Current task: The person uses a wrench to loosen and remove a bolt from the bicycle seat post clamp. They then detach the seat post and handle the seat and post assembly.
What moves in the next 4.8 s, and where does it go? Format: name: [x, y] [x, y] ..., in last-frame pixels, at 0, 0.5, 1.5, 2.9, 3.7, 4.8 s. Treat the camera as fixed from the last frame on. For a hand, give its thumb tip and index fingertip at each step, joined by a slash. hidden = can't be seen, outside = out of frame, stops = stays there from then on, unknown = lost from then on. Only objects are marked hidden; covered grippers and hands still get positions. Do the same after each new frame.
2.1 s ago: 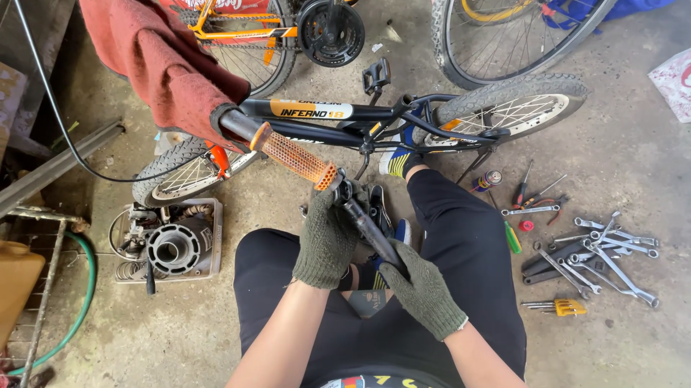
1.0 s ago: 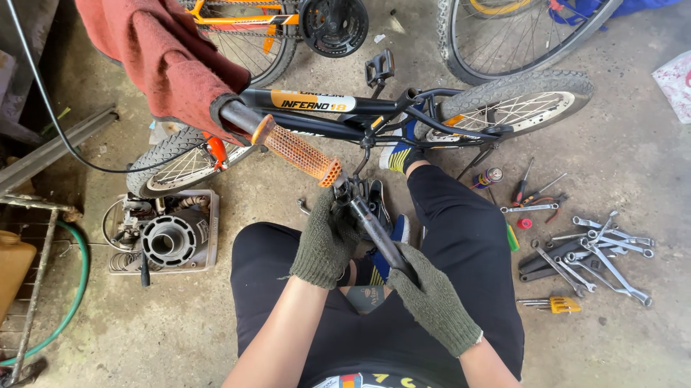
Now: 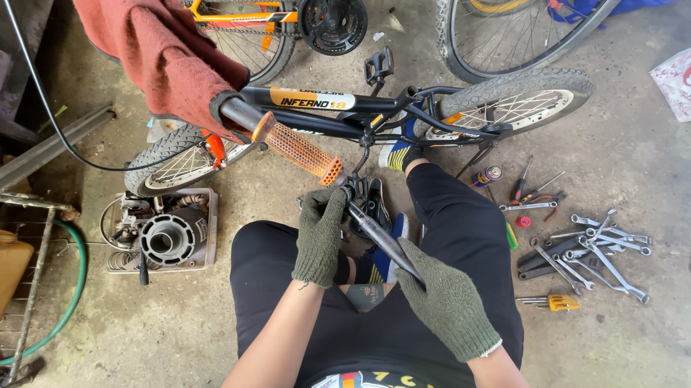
black tubular seat post: [383, 241] [388, 245] [378, 247] [375, 244] [385, 238] [352, 213]
black metal seat clamp: [347, 195] [349, 199] [347, 205] [349, 203] [356, 192] [333, 194]
left hand: [338, 197]/[340, 200] [345, 199]/[346, 201] [343, 204]/[344, 205] [340, 193]/[352, 177] [344, 199]/[355, 185] [337, 199]/[319, 178]
right hand: [404, 276]/[405, 244] [406, 276]/[407, 247] [396, 280]/[383, 258] [395, 284]/[382, 261] [401, 280]/[395, 254] [342, 232]/[347, 235]

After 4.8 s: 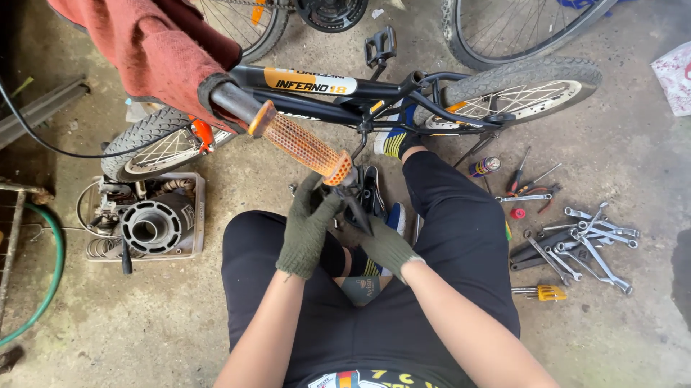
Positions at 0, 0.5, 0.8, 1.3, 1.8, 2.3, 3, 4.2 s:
black tubular seat post: [356, 211] [358, 216] [359, 219] [360, 223] [363, 227] [365, 231] hidden [351, 191]
black metal seat clamp: [337, 190] [330, 190] [327, 189] [322, 189] [328, 196] [331, 204] hidden [338, 186]
left hand: [342, 196]/[322, 172] [343, 205]/[329, 185] [325, 199]/[321, 187] [310, 187]/[316, 173] [318, 190]/[327, 183] [320, 193]/[328, 191] [317, 182]/[318, 182] [338, 197]/[345, 188]
right hand: [345, 229]/[349, 231] [366, 218]/[363, 213] [368, 224]/[374, 204] [381, 259]/[382, 233] [383, 265]/[382, 232] [388, 262]/[382, 235] [349, 216]/[348, 209] [379, 203]/[380, 206]

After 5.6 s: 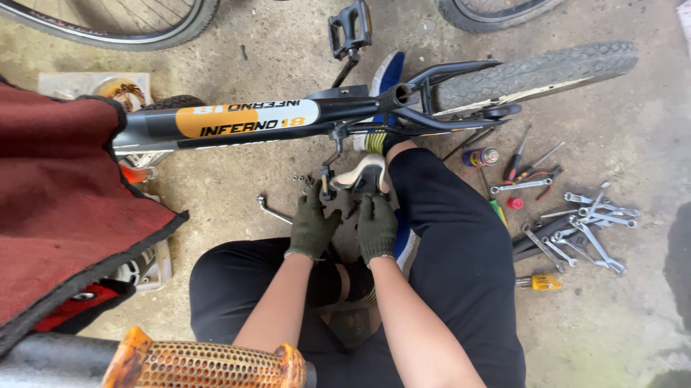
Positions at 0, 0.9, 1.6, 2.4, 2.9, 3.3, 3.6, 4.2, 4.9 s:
black and white bicycle saddle: [364, 178] [374, 245] [378, 357] outside outside outside outside [381, 378] [357, 342]
left hand: [337, 214]/[316, 184] [351, 233]/[349, 227] [351, 292]/[345, 278] [343, 337]/[341, 306] [358, 344]/[345, 308] [364, 347]/[347, 310] [376, 343]/[355, 304] [362, 282]/[363, 277] [317, 264]/[319, 275]
right hand: [365, 196]/[365, 202] [371, 230]/[381, 203] [375, 291]/[387, 266] [401, 323]/[409, 285] [379, 325]/[384, 306] [375, 326]/[379, 300] [369, 316]/[383, 278] [369, 320]/[388, 267] [345, 300]/[353, 258]

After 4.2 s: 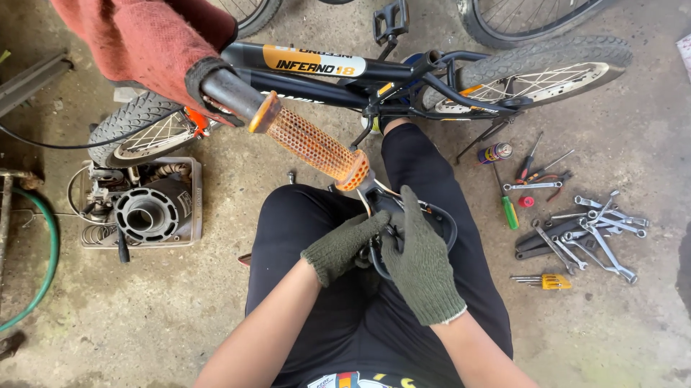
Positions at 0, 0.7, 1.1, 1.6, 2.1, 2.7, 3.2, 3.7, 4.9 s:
black and white bicycle saddle: [404, 224] [392, 206] [335, 176] [340, 168] [355, 169] [355, 170] [378, 205] [375, 227] [367, 232]
black metal seat clamp: hidden [355, 237] [317, 201] [326, 192] [344, 190] [344, 189] [363, 217] hidden hidden
left hand: [383, 216]/[382, 221] [343, 202]/[344, 215] [318, 183]/[322, 191] [323, 167]/[330, 168] [343, 172]/[346, 173] [335, 168]/[346, 175] [376, 203]/[369, 209] [384, 235]/[372, 233] [374, 240]/[356, 258]
right hand: [388, 237]/[408, 188] [369, 216]/[380, 176] [426, 134]/[426, 129] [382, 210]/[390, 203] [371, 222]/[373, 211] [384, 173]/[383, 161] [442, 193]/[438, 171] [391, 223]/[401, 208] [380, 227]/[381, 210]

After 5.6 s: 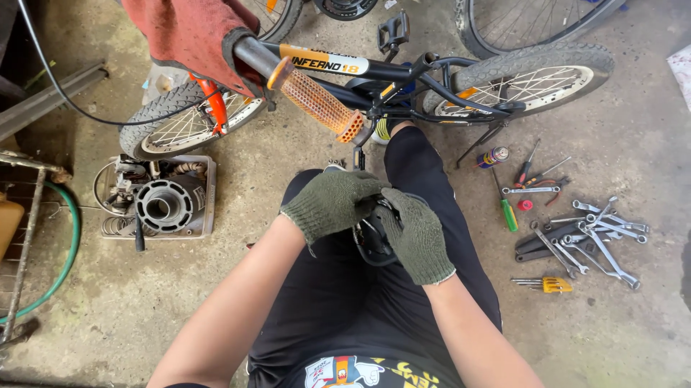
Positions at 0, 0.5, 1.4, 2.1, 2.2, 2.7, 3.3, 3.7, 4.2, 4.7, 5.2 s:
black and white bicycle saddle: [373, 226] [387, 229] [393, 226] [395, 225] [394, 225] [397, 222] [397, 222] [397, 221] [396, 222] [394, 220] [391, 218]
black metal seat clamp: [378, 205] [380, 213] [388, 210] [392, 208] [391, 208] [392, 206] [393, 205] [393, 206] [392, 208] [389, 205] [387, 206]
left hand: [377, 200]/[384, 183] [382, 211]/[384, 199] [381, 211]/[382, 198] [386, 206]/[386, 197] [386, 207]/[386, 197] [388, 205]/[384, 198] [385, 204]/[385, 196] [385, 204]/[385, 198] [386, 208]/[384, 195] [384, 210]/[385, 196] [370, 201]/[377, 184]
right hand: [376, 210]/[379, 188] [390, 207]/[398, 189] [393, 229]/[402, 210] [401, 227]/[409, 204] [410, 236]/[407, 221] [396, 243]/[395, 217] [383, 238]/[383, 217] [387, 234]/[385, 222] [380, 225]/[386, 219] stops

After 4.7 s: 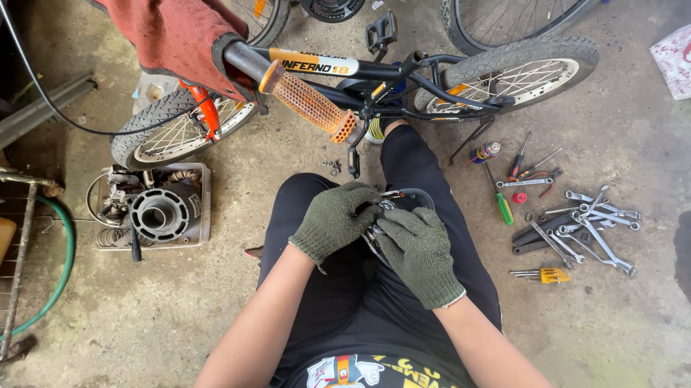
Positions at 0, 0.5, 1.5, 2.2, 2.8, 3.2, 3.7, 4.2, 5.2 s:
black metal seat clamp: [383, 206] [381, 206] [375, 207] [369, 216] [371, 222] [368, 226] [371, 216] [373, 196] [386, 204]
left hand: [378, 210]/[378, 197] [364, 202]/[370, 185] [382, 220]/[377, 188] [394, 222]/[384, 192] [377, 244]/[389, 206] [372, 242]/[393, 209] [376, 233]/[384, 201] [369, 202]/[375, 182] [393, 222]/[396, 184]

